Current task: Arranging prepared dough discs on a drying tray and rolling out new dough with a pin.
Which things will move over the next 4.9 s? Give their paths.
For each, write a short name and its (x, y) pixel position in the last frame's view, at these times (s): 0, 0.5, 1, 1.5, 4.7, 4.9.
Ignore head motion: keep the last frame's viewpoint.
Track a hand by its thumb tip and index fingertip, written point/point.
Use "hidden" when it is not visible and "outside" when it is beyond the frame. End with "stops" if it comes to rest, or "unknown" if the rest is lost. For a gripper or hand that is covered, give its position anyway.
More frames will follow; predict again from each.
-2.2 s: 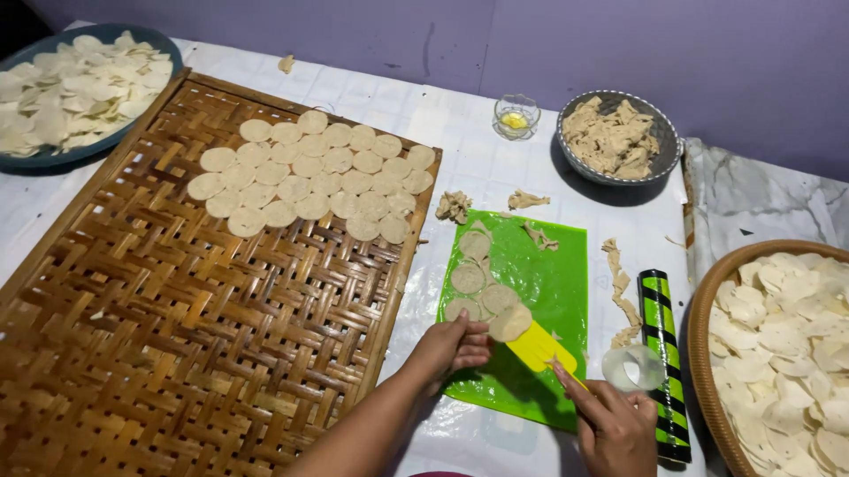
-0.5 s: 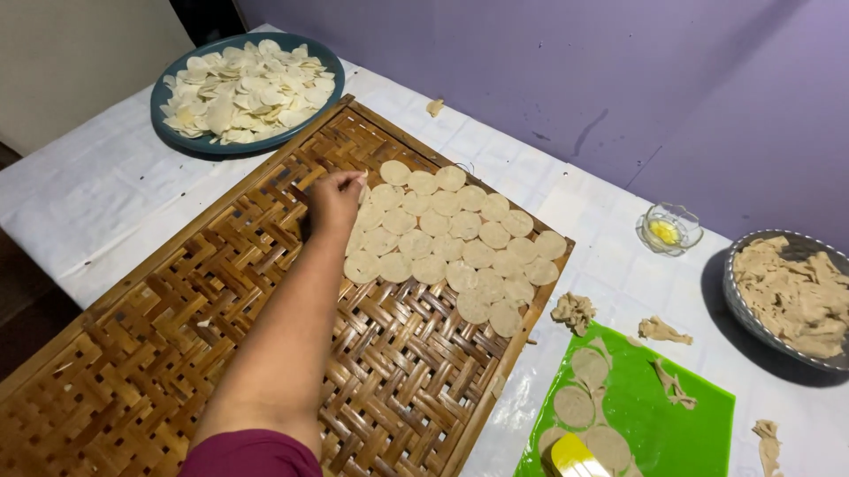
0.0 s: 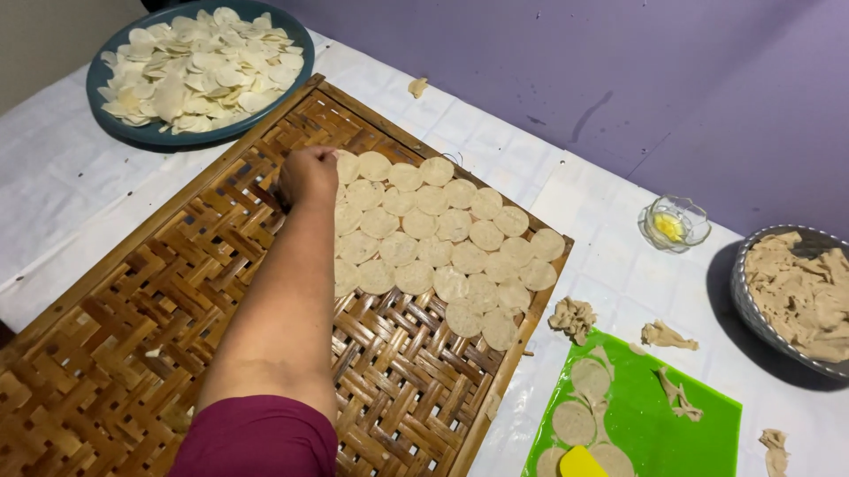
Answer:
round dough disc: (344, 166) (355, 187) stops
round dough disc: (612, 461) (612, 461) (612, 461) (612, 461) (378, 146) (420, 169)
left hand: (335, 159)/(334, 155) (365, 189)/(339, 163) outside outside (379, 142)/(371, 138) (447, 204)/(437, 180)

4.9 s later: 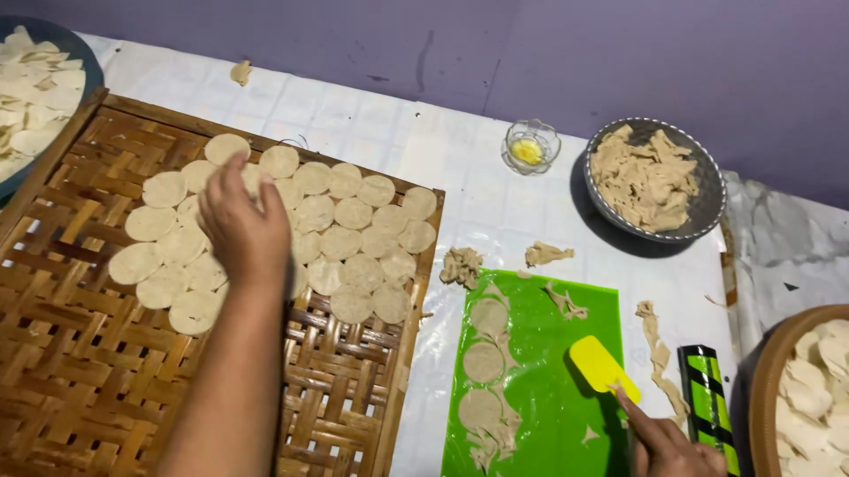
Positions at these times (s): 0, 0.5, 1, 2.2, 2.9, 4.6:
yellow spatula: (609, 375) (551, 376) (588, 378) (531, 343) (512, 396) (571, 347)
round dough disc: (490, 317) (490, 317) (490, 317) (490, 318) (452, 360) (99, 216)
left hand: (261, 182)/(243, 160) (471, 442)/(474, 413) (464, 449)/(463, 421) (456, 442)/(456, 416) (434, 363)/(439, 350) (58, 209)/(22, 214)
right hand: (647, 438)/(625, 396) (578, 426)/(559, 391) (602, 413)/(593, 380) (559, 390)/(541, 355) (559, 449)/(528, 411) (602, 395)/(579, 362)

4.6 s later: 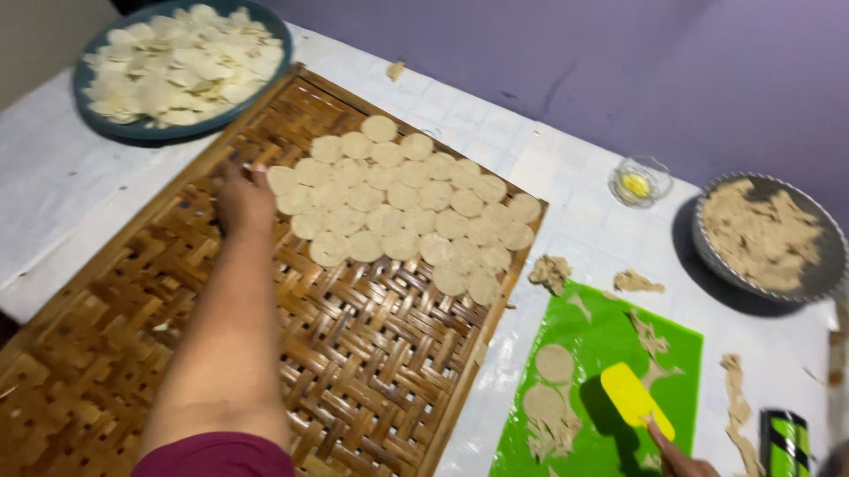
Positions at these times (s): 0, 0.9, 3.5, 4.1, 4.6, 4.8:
yellow spatula: (642, 408) (629, 417) (637, 425) outside outside outside
round dough disc: (279, 180) (291, 194) stops
round dough disc: (554, 363) (554, 363) (302, 150) (304, 163) stops
left hand: (257, 168)/(232, 167) (517, 457)/(518, 417) (283, 138)/(257, 126) (472, 349)/(473, 315) (524, 476)/(530, 435) (522, 476)/(526, 435)
right hand: (666, 468)/(648, 425) (658, 462)/(641, 432) (694, 433)/(678, 406) outside outside outside

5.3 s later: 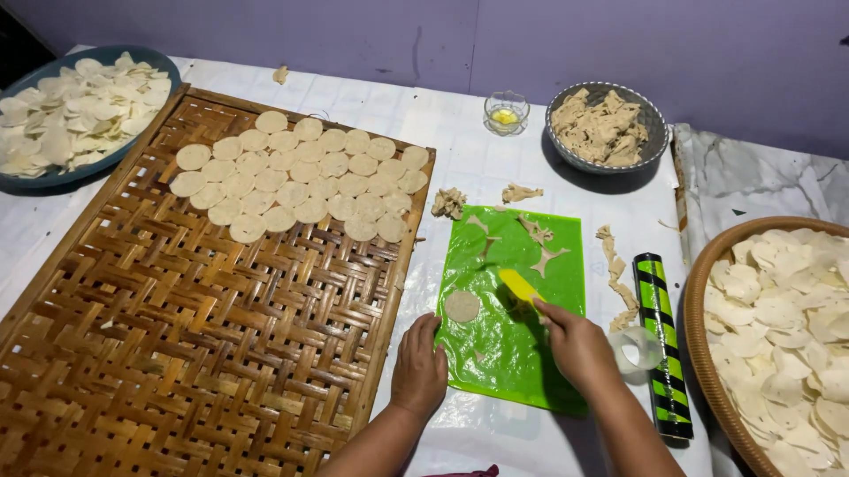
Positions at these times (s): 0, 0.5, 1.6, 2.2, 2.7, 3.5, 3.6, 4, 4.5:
yellow spatula: (527, 293) (521, 352) (511, 308) (527, 318) (534, 324) (512, 307) (486, 303) (439, 227) (527, 247)
round dough disc: (462, 306) (462, 306) (458, 289) (221, 233) (222, 216) (211, 225) stops
clump of dough scraps: (448, 203) (448, 203) (448, 203) (448, 203) (448, 203) (448, 203) (448, 203) (450, 206) (511, 193)
left hand: (438, 350)/(437, 320) (436, 346)/(437, 317) (458, 296)/(454, 295) (207, 235)/(205, 229) (216, 215)/(214, 213) (432, 317)/(432, 288) (446, 332)/(438, 295) (450, 349)/(442, 310) (448, 348)/(439, 312)
right hand: (550, 324)/(538, 306) (548, 381)/(531, 362) (541, 345)/(520, 319) unknown

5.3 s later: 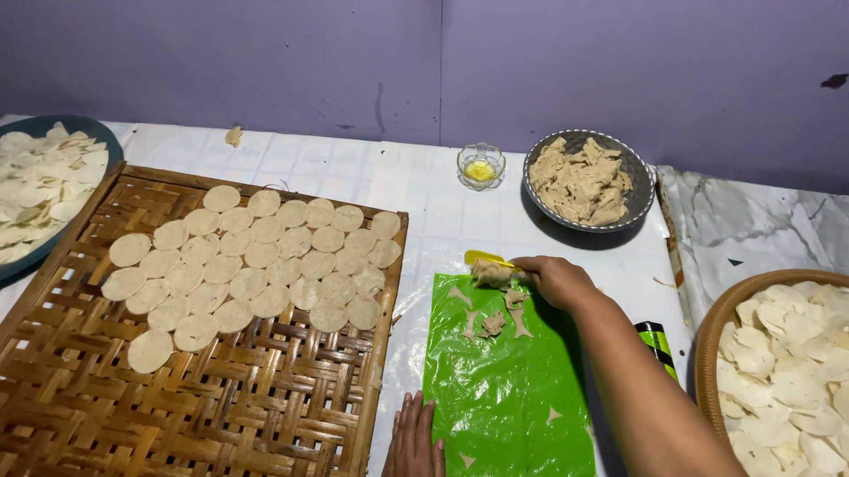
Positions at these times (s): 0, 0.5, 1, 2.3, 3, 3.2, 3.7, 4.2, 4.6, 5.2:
yellow spatula: (494, 261) (507, 319) (572, 413) (600, 333) (525, 339) (583, 272) (636, 200) (622, 198) (603, 206) (584, 209)
clump of dough scraps: (491, 274) (498, 338) (510, 335) stops
long strip of dough trimmings: (615, 351) (615, 351) (615, 351) (578, 311) (514, 323) hidden hidden hidden hidden hidden
left hand: (440, 444)/(429, 406) (436, 442)/(423, 403) (431, 441)/(419, 402) (428, 441)/(419, 406) (428, 441)/(419, 405) (433, 440)/(419, 404) (483, 300)/(474, 268) (550, 221)/(525, 203) stops
right hand: (523, 275)/(514, 267) (533, 346)/(518, 324) (548, 438)/(557, 404) (582, 361)/(588, 341) (541, 377)/(537, 349) (605, 319)/(603, 295) (658, 204)/(656, 207) (644, 197)/(636, 200) (615, 206)/(606, 208) (590, 212)/(588, 223)

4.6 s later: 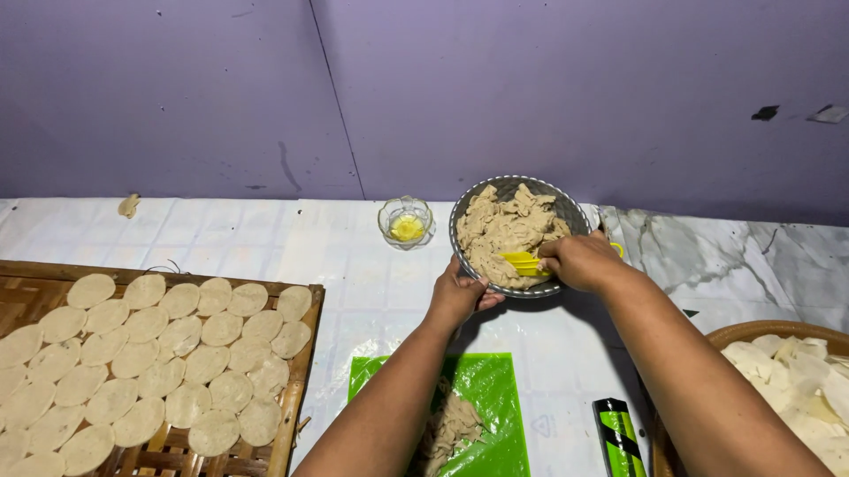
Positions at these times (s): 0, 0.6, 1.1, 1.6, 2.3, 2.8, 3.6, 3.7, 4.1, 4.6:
yellow spatula: (533, 264) (516, 267) (519, 267) (529, 286) outside (462, 475) outside stops
clump of dough scraps: (454, 427) (454, 427) (454, 427) (454, 427) (454, 427) (420, 442) (420, 474) stops
green and black striped rolling pin: (620, 441) (620, 441) (620, 441) (620, 441) (620, 441) (620, 441) (620, 441) (620, 441) (620, 441) (587, 456)
left hand: (483, 279)/(456, 255) (479, 279)/(452, 257) (477, 280)/(433, 247) (500, 285)/(432, 222) outside/(341, 418) outside outside outside outside outside
right hand: (547, 263)/(539, 263) (522, 269)/(522, 280) (527, 268)/(531, 284) (533, 275)/(538, 292) outside/(412, 473) outside outside outside outside outside

